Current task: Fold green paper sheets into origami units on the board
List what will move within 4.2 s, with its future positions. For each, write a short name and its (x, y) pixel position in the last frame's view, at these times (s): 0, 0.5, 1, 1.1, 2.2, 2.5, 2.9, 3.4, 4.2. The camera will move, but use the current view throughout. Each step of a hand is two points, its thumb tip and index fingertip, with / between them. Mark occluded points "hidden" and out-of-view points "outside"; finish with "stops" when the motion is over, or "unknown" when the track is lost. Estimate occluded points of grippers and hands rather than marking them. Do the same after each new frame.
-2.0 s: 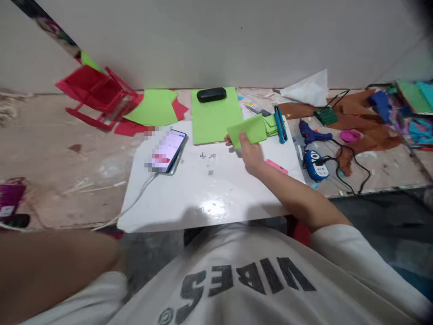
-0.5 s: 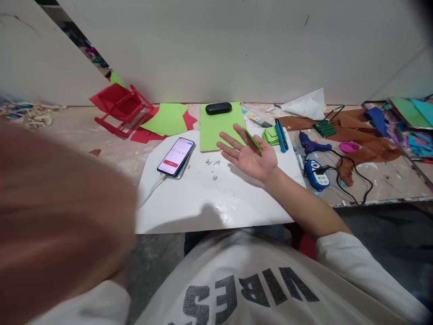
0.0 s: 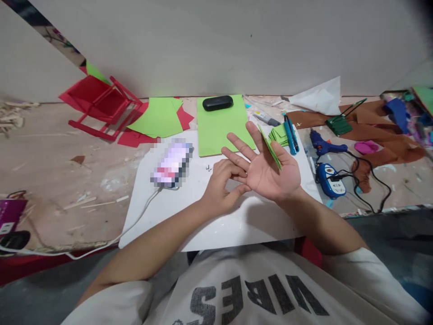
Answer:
folded green paper: (271, 149) (261, 151) (263, 153) (262, 153) (262, 153) (263, 153) (265, 149) (261, 150) (256, 153)
left hand: (253, 186)/(244, 179) (248, 187)/(243, 187) (248, 189)/(240, 185) (249, 189)/(241, 186) (244, 188)/(242, 182) (245, 186)/(242, 176) (244, 183)/(246, 173) (255, 195)/(257, 192) (222, 164)/(222, 176)
right hand: (268, 131)/(235, 126) (259, 140)/(231, 133) (259, 140)/(230, 134) (258, 140)/(230, 135) (265, 144)/(236, 138) (267, 145)/(238, 136) (271, 144)/(241, 134) (265, 144)/(239, 128) (251, 152)/(248, 156)

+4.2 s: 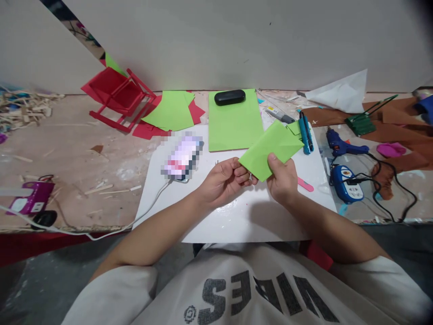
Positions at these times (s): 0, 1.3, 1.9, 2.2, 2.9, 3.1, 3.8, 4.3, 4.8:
folded green paper: (269, 151) (238, 169) (230, 167) (241, 159) (234, 155) (234, 155) (233, 153) (233, 153) (239, 154)
left hand: (235, 160)/(233, 172) (243, 161)/(232, 140) (228, 153)/(230, 135) (227, 156)/(222, 132) (249, 165)/(245, 170) (247, 162)/(240, 166) (248, 168)/(242, 168) (248, 166)/(243, 169) (251, 172)/(246, 167)
right hand: (265, 149)/(260, 153) (240, 161)/(247, 140) (239, 162)/(249, 155) (255, 153)/(257, 142) (242, 152)/(250, 147) (244, 151)/(251, 147) (241, 159)/(254, 145) (242, 152)/(256, 140) (255, 155)/(262, 139)

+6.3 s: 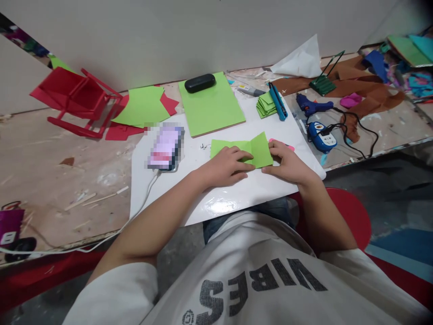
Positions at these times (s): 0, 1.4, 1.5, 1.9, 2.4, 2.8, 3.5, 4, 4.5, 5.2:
left hand: (247, 174)/(254, 169) (248, 181)/(257, 172) (248, 182)/(257, 172) (248, 183)/(258, 171) (247, 169)/(245, 171) (240, 155)/(239, 156) (239, 156)/(238, 158) (250, 160)/(240, 157) (248, 158)/(242, 154) (237, 156)/(234, 152)
right hand: (260, 170)/(262, 164) (260, 168)/(266, 170) (261, 167)/(266, 170) (258, 166)/(263, 168) (253, 164)/(250, 161) (254, 163)/(257, 161) (258, 164)/(254, 156) (253, 164)/(252, 156) (251, 160)/(246, 152) (251, 161)/(246, 150)

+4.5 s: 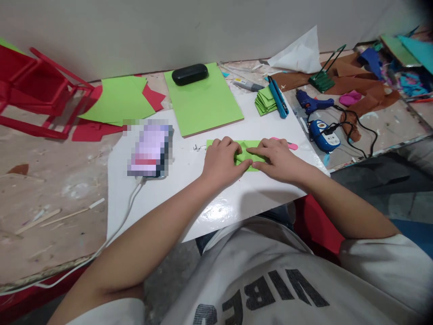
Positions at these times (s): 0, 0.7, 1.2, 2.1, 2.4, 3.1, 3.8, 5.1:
folded green paper: (245, 153) (241, 154) (242, 155) (242, 154) (243, 155) (238, 151) (233, 153) (214, 104)
left hand: (248, 159)/(240, 155) (235, 157)/(231, 154) (231, 150)/(230, 153) (245, 160)/(235, 154) (235, 154)/(233, 153) (254, 180)/(253, 172) (255, 182)/(255, 168) (218, 127)/(210, 145)
right hand: (251, 162)/(245, 152) (251, 162)/(245, 151) (253, 156)/(257, 155) (255, 160)/(254, 154) (254, 161)/(254, 154) (260, 161)/(255, 152) (254, 160)/(247, 152) (262, 105)/(274, 64)

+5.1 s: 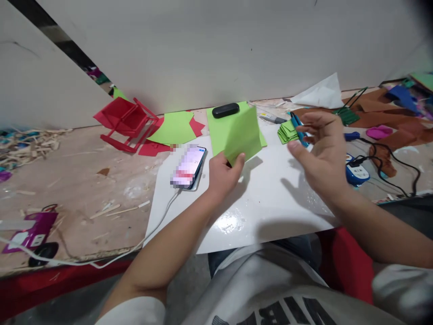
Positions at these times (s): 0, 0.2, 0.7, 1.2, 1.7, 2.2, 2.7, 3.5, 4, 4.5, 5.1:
folded green paper: (243, 136) (238, 143) (265, 165) (278, 173) (278, 177) (267, 175) (267, 173) (265, 173) (265, 171) (264, 176) (264, 175)
left hand: (245, 154)/(236, 168) (251, 154)/(242, 158) (251, 159)/(247, 150) (254, 197)/(265, 185) (265, 199)/(271, 200) (266, 193)/(267, 194) (270, 191)/(269, 192) (268, 190)/(261, 185) (270, 195)/(270, 174) (270, 197)/(269, 201) (262, 198)/(268, 201)
right hand: (284, 141)/(295, 111) (257, 162)/(264, 141) (276, 160)/(278, 144) (269, 197)/(271, 183) (282, 204)/(280, 201) (286, 199)/(280, 195) (286, 196)/(283, 197) (284, 193)/(288, 197) (283, 198)/(287, 198) (283, 201)/(277, 192) (283, 200)/(281, 194)

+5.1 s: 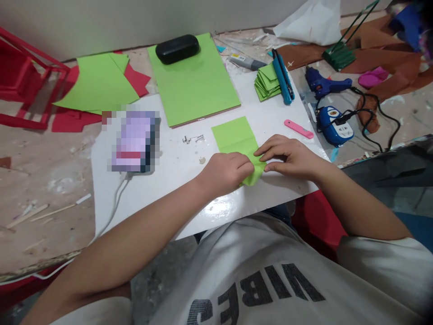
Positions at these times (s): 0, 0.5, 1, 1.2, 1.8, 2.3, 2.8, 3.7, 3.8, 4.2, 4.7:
left hand: (238, 171)/(245, 173) (242, 168)/(242, 169) (241, 161)/(244, 151) (239, 159)/(238, 150) (227, 158)/(229, 157) (234, 173)/(237, 174) (247, 197)/(247, 172) (238, 190)/(227, 181) (237, 186)/(222, 183) (241, 185)/(242, 175) (244, 174)/(241, 169)
right hand: (261, 171)/(259, 165) (262, 164)/(261, 165) (261, 160)/(262, 164) (261, 160)/(263, 164) (262, 160)/(263, 163) (261, 162)/(262, 164) (261, 163)/(261, 164) (260, 162)/(262, 165) (261, 162)/(262, 165) (261, 162)/(261, 162) (258, 163)/(243, 156)

